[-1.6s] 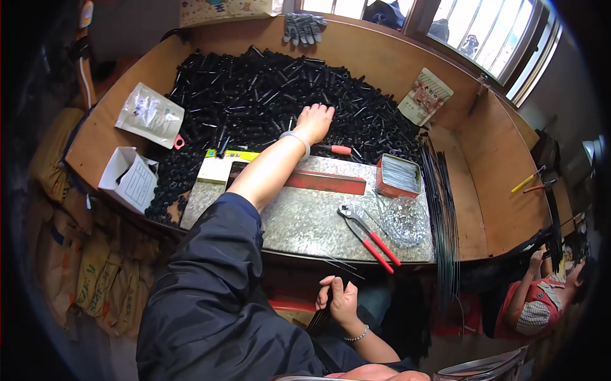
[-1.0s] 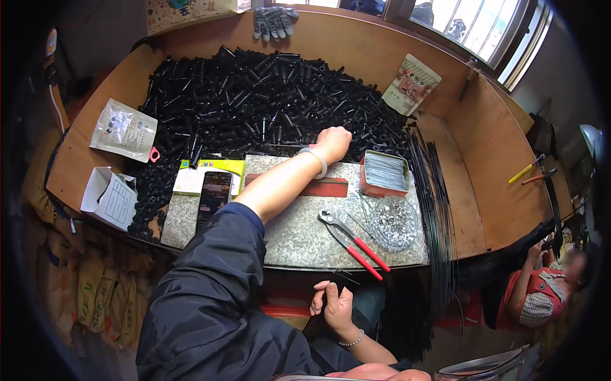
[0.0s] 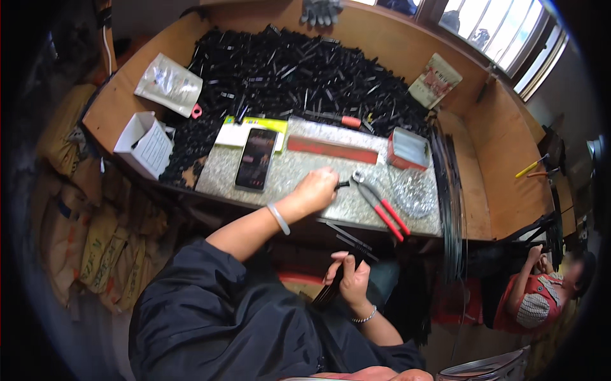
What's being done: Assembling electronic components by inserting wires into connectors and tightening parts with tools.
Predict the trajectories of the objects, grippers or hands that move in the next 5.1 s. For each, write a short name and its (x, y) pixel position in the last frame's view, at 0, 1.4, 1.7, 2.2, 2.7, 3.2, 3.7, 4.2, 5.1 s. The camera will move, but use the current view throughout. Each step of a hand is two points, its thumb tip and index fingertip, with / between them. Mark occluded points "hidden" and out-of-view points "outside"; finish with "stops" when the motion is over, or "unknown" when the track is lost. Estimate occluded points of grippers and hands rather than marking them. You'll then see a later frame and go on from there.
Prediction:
bundle of black umbrella ribs: (329, 289) (312, 304) stops
wide black plastic runner sleeve: (342, 184) (296, 215) (300, 220) (302, 221) (302, 220) (303, 224) (289, 233) (297, 239) (302, 233)
slim black plastic tube piece: hidden (312, 226) (319, 226) (322, 228) (326, 229) (326, 234) (327, 236) stops
left hand: (334, 191)/(332, 185) (309, 219)/(320, 226) (316, 225)/(326, 226) (321, 227)/(330, 227) (322, 228)/(331, 226) (323, 235)/(330, 236) (305, 239)/(325, 232) (323, 248)/(329, 233) (324, 247)/(326, 243)
right hand: (350, 254)/(332, 256) (330, 264)/(322, 265) stops

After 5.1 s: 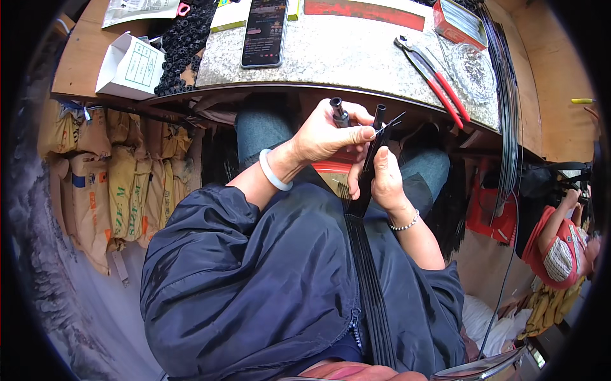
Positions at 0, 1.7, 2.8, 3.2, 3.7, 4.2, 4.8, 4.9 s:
bundle of black umbrella ribs: (355, 213) (358, 209) (358, 207) (357, 208) (355, 209) (372, 245) (396, 110) (397, 111)
wide black plastic runner sleeve: (339, 111) (387, 80) (386, 82) (388, 88) (400, 99) (415, 189) (420, 49) (425, 49)
left hand: (372, 131)/(372, 125) (391, 80)/(400, 82) (388, 104)/(390, 106) (387, 114)/(390, 109) (386, 141)/(400, 111) (381, 197)/(396, 180) (370, 66)/(392, 65) (365, 96)/(381, 61)
right hand: (389, 145)/(353, 154) (389, 138)/(361, 167) (389, 139)/(362, 168) (391, 141)/(363, 168) (399, 146)/(368, 172) (383, 200)/(361, 197) (405, 109)/(372, 128) (407, 109)/(372, 126)

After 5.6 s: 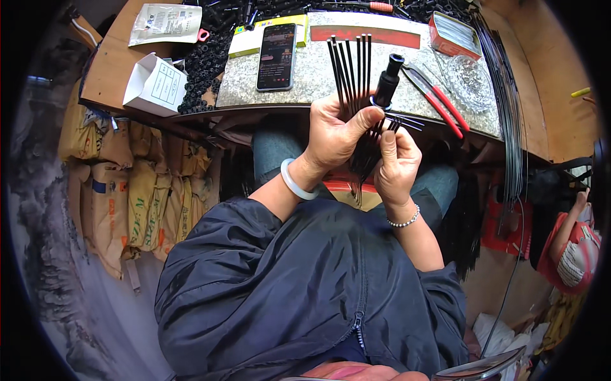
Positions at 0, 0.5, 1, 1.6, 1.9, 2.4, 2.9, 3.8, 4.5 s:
bundle of black umbrella ribs: (361, 124) (361, 130) (361, 132) (360, 127) (360, 127) (363, 129) (351, 113) (355, 120) (325, 109)
wide black plastic runner sleeve: (388, 82) (385, 82) (382, 83) (376, 86) (374, 82) (375, 89) (350, 57) (365, 83) (321, 75)
red-handled pincers: (432, 95) (432, 95) (432, 95) (432, 95) (432, 95) (432, 95) (432, 95) (432, 95) (420, 83)
left hand: (375, 112)/(375, 94) (371, 110)/(374, 94) (379, 116)/(372, 94) (373, 117)/(375, 100) (371, 116)/(377, 95) (368, 122)/(379, 100) (339, 96)/(376, 64) (393, 111)/(399, 102) (365, 99)/(372, 85)
right hand: (385, 132)/(376, 127) (377, 122)/(371, 122) (382, 127)/(380, 121) (375, 126)/(374, 119) (377, 126)/(378, 117) (383, 119)/(374, 127) (331, 152)/(341, 142) (374, 128)/(382, 123) (430, 113)/(439, 112)

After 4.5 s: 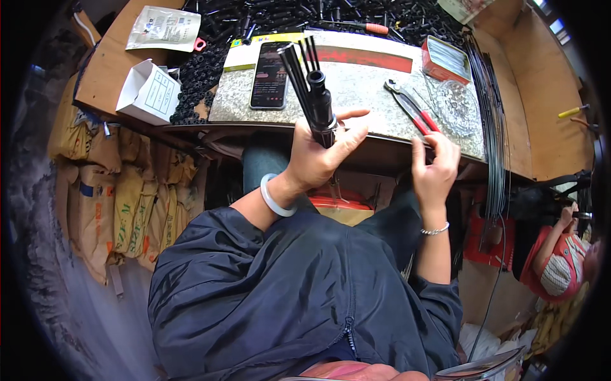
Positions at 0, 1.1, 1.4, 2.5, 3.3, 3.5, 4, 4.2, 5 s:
bundle of black umbrella ribs: (322, 133) (334, 124) (332, 132) (336, 143) (341, 143) (344, 141) (331, 125) (341, 131) (340, 122)
wide black plastic runner sleeve: (320, 100) (344, 81) (345, 92) (350, 114) (358, 118) (369, 119) (335, 85) (357, 98) (349, 92)
red-handled pincers: (412, 109) (395, 157) (384, 184) (379, 194) (394, 176) (397, 173) (404, 180) (397, 181) (380, 177)
left hand: (360, 126)/(368, 113) (363, 110)/(369, 104) (365, 122)/(376, 116) (370, 142)/(383, 130) (370, 141)/(387, 129) (360, 141)/(385, 120) (371, 113)/(375, 92) (376, 120)/(383, 118) (377, 116)/(385, 124)
right hand: (419, 139)/(429, 138) (415, 190)/(433, 187) (401, 235)/(409, 227) (391, 239)/(383, 217) (409, 207)/(410, 199) (414, 203)/(421, 195) (414, 216)/(408, 209) (408, 220)/(402, 211) (381, 212)/(384, 210)

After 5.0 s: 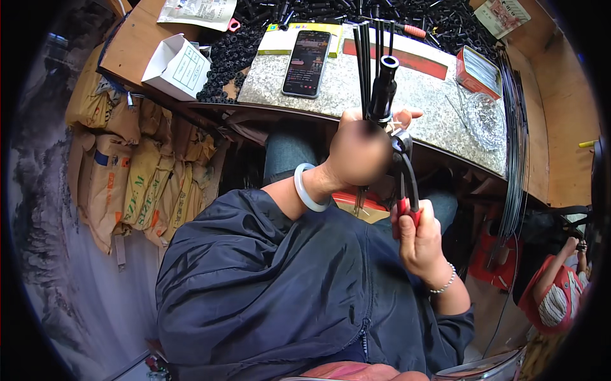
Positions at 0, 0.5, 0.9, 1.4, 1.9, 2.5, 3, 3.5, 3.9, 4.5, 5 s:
bundle of black umbrella ribs: (372, 119) (387, 143) (360, 117) (370, 123) (372, 136) (375, 137) (379, 140) (369, 136) (371, 132) (400, 150) (390, 152)
wide black plastic runner sleeve: (384, 90) (410, 120) (373, 78) (387, 86) (396, 106) (399, 105) (405, 113) (383, 102) (390, 99) (426, 119) (412, 120)
red-handled pincers: (406, 178) (462, 116) (444, 149) (436, 153) (420, 174) (414, 187) (418, 179) (480, 110) (481, 109) (493, 170) (395, 224)
left hand: (410, 117)/(416, 126) (417, 143)/(420, 137) (394, 110)/(403, 109) (403, 117)/(413, 112) (403, 139)/(418, 130) (411, 142)/(423, 131) (405, 142)/(419, 128) (407, 132)/(417, 117) (407, 131)/(419, 118) (435, 158)/(436, 156) (428, 160)/(436, 137)
right hand: (401, 214)/(404, 212) (401, 166)/(424, 137) (444, 180)/(451, 164) (449, 187)/(463, 184) (419, 218)/(431, 178) (405, 243)/(409, 194) (421, 208)/(411, 206) (485, 130)/(493, 130) (490, 127)/(498, 128) (445, 158)/(439, 160) (403, 161)/(421, 154)

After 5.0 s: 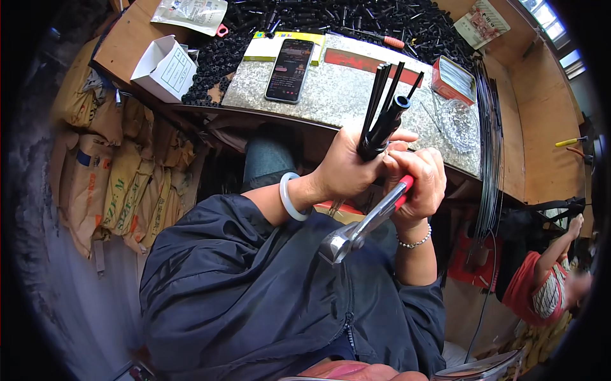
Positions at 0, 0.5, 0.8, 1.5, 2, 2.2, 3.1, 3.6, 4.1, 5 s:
bundle of black umbrella ribs: (368, 150) (366, 152) (368, 154) (337, 124) (343, 129) (345, 131) (306, 97) (309, 92) (330, 114) (318, 145)
wide black plastic runner sleeve: (389, 121) (387, 123) (387, 124) (345, 87) (354, 94) (362, 100) (282, 49) (309, 52) (351, 78) (223, 98)
red-handled pincers: (374, 215) (369, 217) (368, 217) (395, 170) (393, 165) (393, 168) (400, 126) (416, 121) (380, 152) (430, 115)
left hand: (404, 157)/(411, 136) (404, 167)/(410, 138) (404, 163)/(409, 139) (372, 113)/(382, 111) (376, 124)/(387, 121) (375, 126)/(384, 124) (336, 67)/(355, 64) (339, 76)/(352, 73) (356, 111)/(371, 104) (270, 95)/(306, 106)
right hand: (380, 158)/(397, 150) (378, 157)/(396, 152) (383, 154)/(397, 152) (398, 196)/(391, 172) (404, 199)/(397, 173) (402, 198)/(403, 199) (408, 151)/(417, 133) (411, 148)/(409, 147) (389, 188)/(392, 186) (347, 239)/(364, 193)

